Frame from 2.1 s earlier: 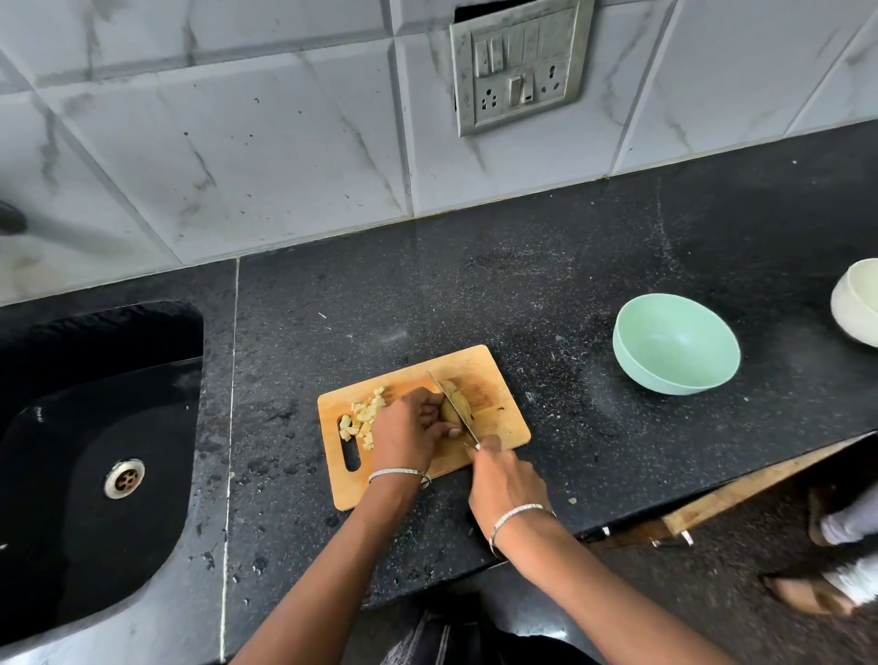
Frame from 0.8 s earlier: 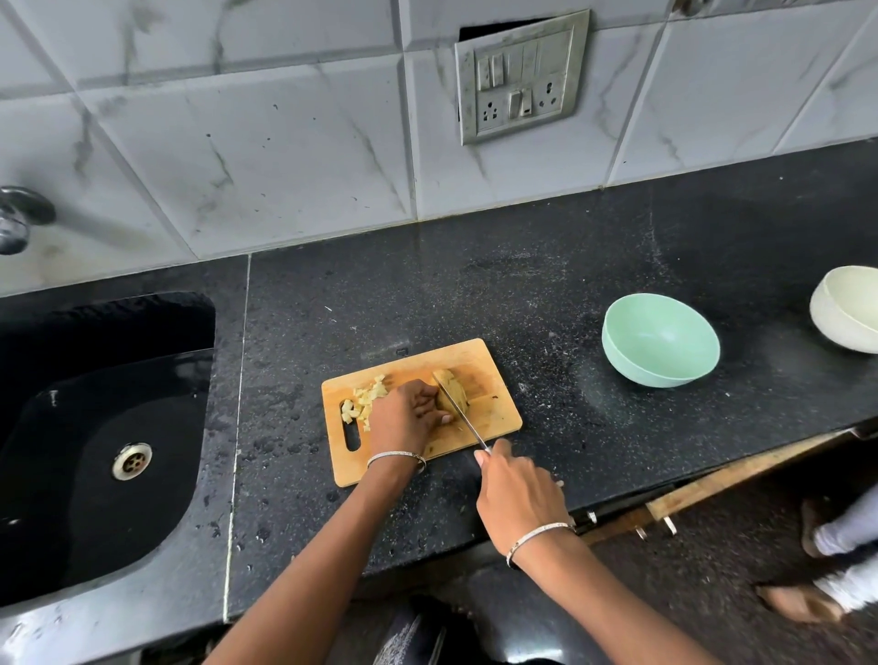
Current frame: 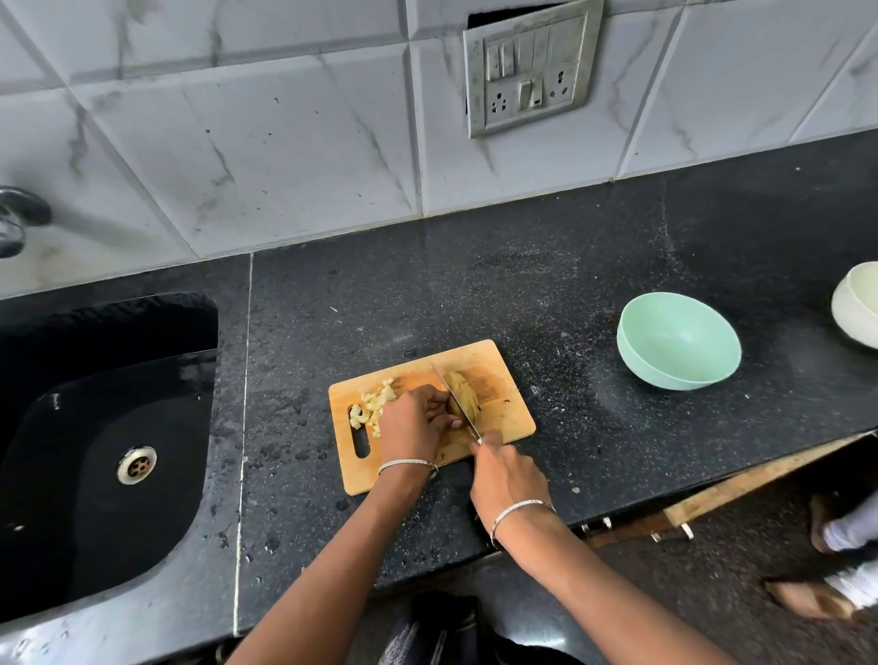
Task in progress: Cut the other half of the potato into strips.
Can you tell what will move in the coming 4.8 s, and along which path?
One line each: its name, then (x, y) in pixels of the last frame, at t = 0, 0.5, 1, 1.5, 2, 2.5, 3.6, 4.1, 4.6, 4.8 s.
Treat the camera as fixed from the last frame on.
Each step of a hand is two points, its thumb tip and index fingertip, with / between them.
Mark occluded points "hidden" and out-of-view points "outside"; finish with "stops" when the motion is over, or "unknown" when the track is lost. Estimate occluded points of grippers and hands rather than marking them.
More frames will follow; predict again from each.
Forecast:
black-handled kitchen knife: (472, 425) (487, 454) (496, 457) (490, 459) (477, 441) (485, 454) (544, 441) (509, 433) (500, 424) (495, 423)
left hand: (444, 419)/(449, 404) (448, 419)/(445, 404) (455, 423)/(449, 408) (452, 422)/(453, 412) (447, 421)/(452, 410) (447, 417)/(449, 411) (466, 412)/(475, 386) (473, 411)/(466, 379) stops
right hand: (477, 439)/(486, 442) (488, 464)/(500, 473) (500, 463)/(511, 474) (492, 461)/(503, 466) (496, 456)/(496, 451) (487, 464)/(498, 467) (547, 449)/(553, 480) (515, 443)/(524, 468) (503, 433)/(510, 452) (497, 432)/(505, 441)

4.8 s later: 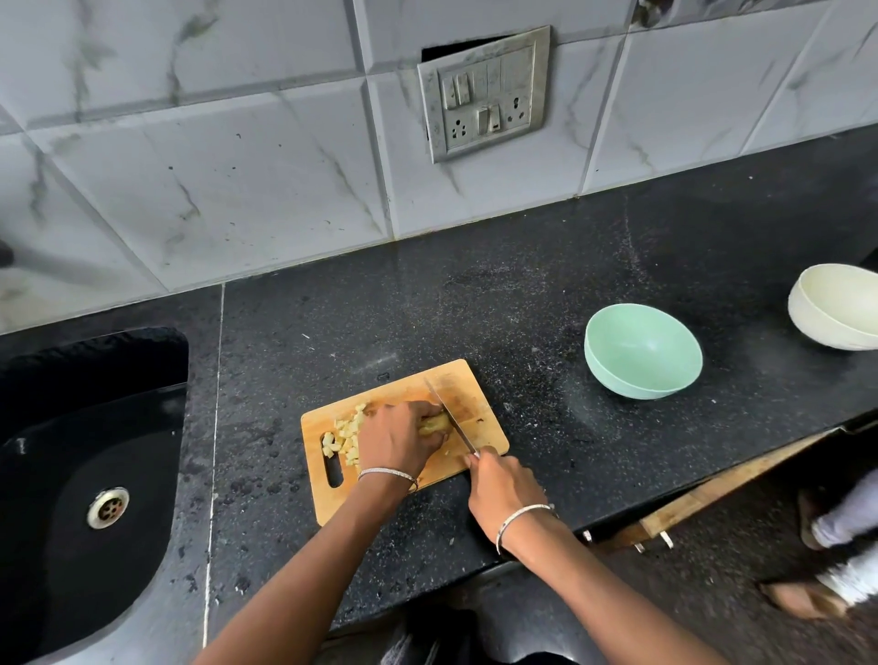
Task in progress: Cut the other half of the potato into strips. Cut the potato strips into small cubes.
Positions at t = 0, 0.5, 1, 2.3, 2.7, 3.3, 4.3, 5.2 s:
black-handled kitchen knife: (466, 443) (477, 456) (479, 444) (489, 462) (500, 473) (513, 453) (513, 453) (505, 450)
left hand: (445, 427)/(437, 401) (444, 427)/(437, 406) (446, 429)/(436, 406) (452, 415)/(476, 412) (443, 405)/(479, 409) (472, 424)/(451, 407) (479, 425)/(473, 402) (465, 422)/(457, 410)
right hand: (469, 452)/(479, 460) (480, 464)/(490, 480) (486, 444)/(491, 488) (486, 454)/(486, 480) (503, 465)/(503, 504) (519, 457)/(519, 499) (520, 460)/(524, 491) (508, 459)/(518, 484)

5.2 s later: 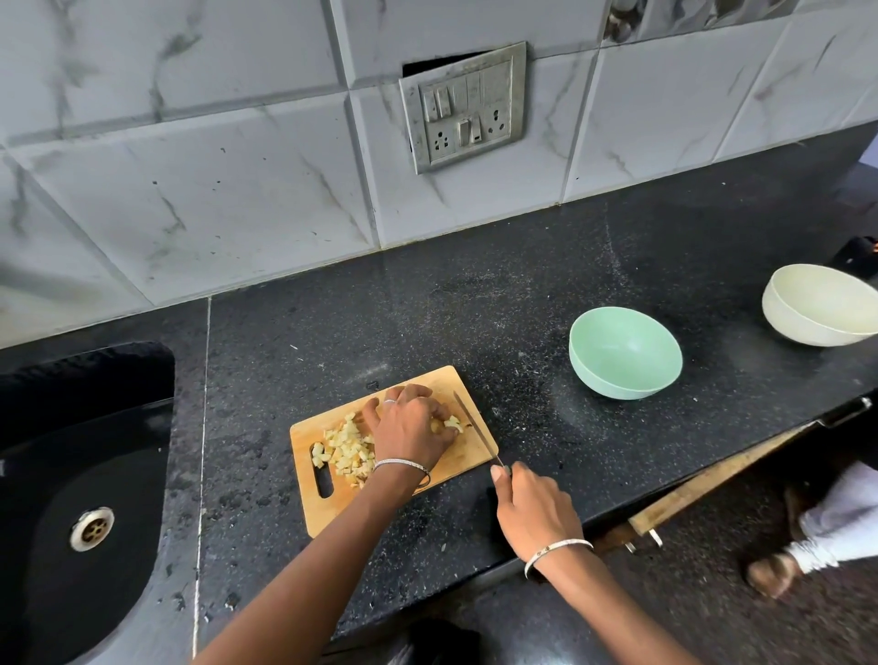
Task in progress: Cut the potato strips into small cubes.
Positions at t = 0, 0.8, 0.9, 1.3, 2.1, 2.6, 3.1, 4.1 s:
black-handled kitchen knife: (494, 454) (483, 464) (485, 464) (487, 465) (507, 460) (491, 468) (490, 475) (499, 449)
left hand: (454, 427)/(446, 416) (445, 428)/(443, 420) (445, 426)/(444, 419) (445, 426)/(443, 421) (452, 424)/(456, 415) (458, 428)/(451, 421) (440, 421)/(445, 423) (441, 399)/(433, 399)
right hand: (497, 463)/(508, 487) (485, 472)/(498, 496) (488, 471)/(501, 494) (487, 468)/(499, 478) (515, 466)/(525, 497) (497, 477)/(507, 505) (491, 481)/(503, 486) (504, 460)/(515, 488)

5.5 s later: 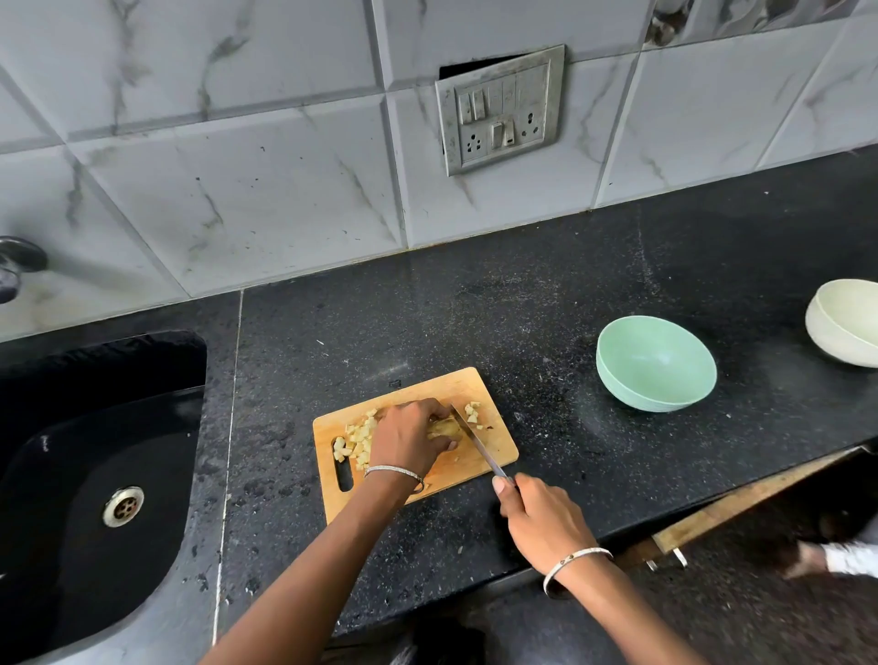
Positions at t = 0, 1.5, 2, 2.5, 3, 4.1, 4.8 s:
black-handled kitchen knife: (495, 468) (497, 490) (488, 471) (491, 487) (499, 487) (547, 477) (500, 491)
potato half: (444, 431) (439, 433) (440, 434) hidden hidden (432, 449) (432, 449)
left hand: (456, 441)/(446, 413) (456, 439)/(444, 423) (451, 441)/(444, 419) (457, 436)/(463, 415) (472, 420)/(464, 415) (443, 396)/(457, 398) (462, 434)/(454, 421)
right hand: (498, 474)/(509, 504) (499, 497)/(509, 516) (493, 474)/(503, 508) (496, 483)/(502, 533) (501, 477)/(510, 525) (553, 483)/(566, 533) (503, 496)/(510, 512)

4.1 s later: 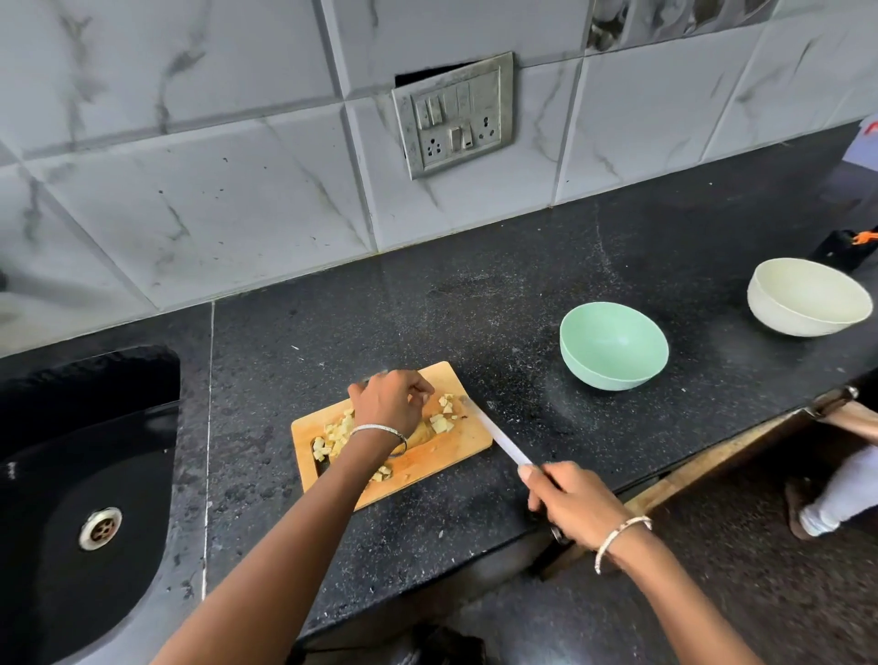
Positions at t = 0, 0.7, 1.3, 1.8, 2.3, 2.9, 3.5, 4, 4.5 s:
black-handled kitchen knife: (517, 457) (475, 474) (465, 462) (496, 449) (517, 443) (499, 465) (507, 464) (498, 473) (490, 447)
left hand: (417, 389)/(430, 390) (437, 424)/(428, 413) (437, 422)/(430, 414) (427, 415)/(427, 409) (481, 421)/(479, 410) (457, 425)/(454, 419) (451, 424)/(453, 417) (449, 427)/(450, 425) (423, 412)/(414, 394)
right hand: (523, 462)/(537, 507) (478, 478)/(486, 493) (464, 466)/(474, 483) (501, 459)/(508, 491) (519, 452)/(522, 483) (497, 468)/(512, 496) (511, 471)/(535, 503) (500, 480)/(512, 490) (494, 453)/(517, 480)

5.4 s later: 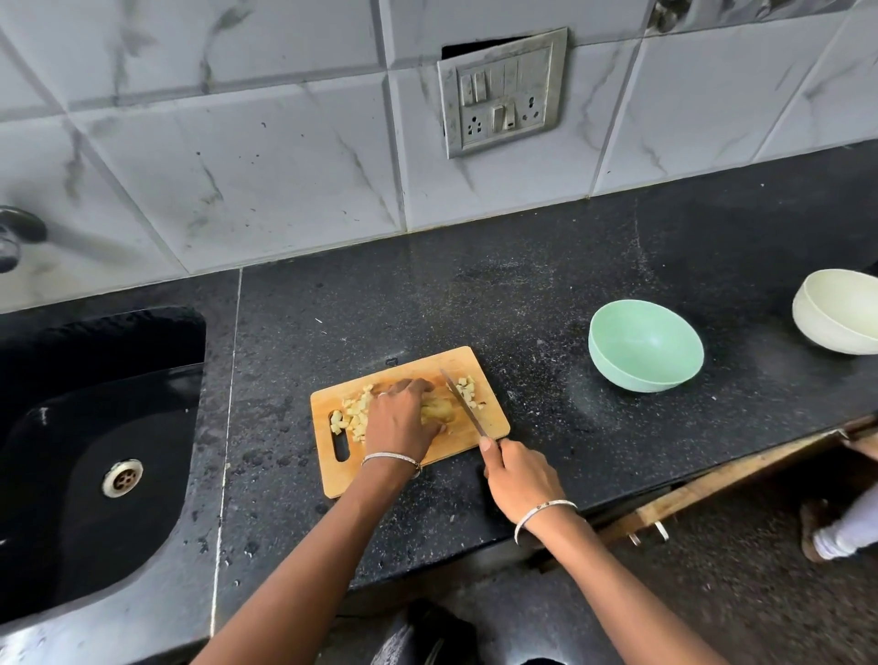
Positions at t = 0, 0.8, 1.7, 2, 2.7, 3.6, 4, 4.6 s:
black-handled kitchen knife: (480, 431) (466, 435) (452, 434) (459, 441) (461, 435) (468, 447) (472, 451) (476, 441)
left hand: (444, 422)/(431, 386) (437, 416)/(426, 390) (435, 416)/(427, 398) (435, 416)/(426, 398) (432, 412)/(422, 390) (425, 397)/(449, 387) (440, 388)/(455, 389) (422, 406)/(429, 387)
right hand: (485, 435)/(493, 467) (472, 436)/(475, 471) (457, 442)/(467, 457) (463, 446)/(473, 464) (469, 440)/(476, 465) (468, 440)/(469, 472) (475, 443)/(473, 479) (477, 440)/(483, 467)

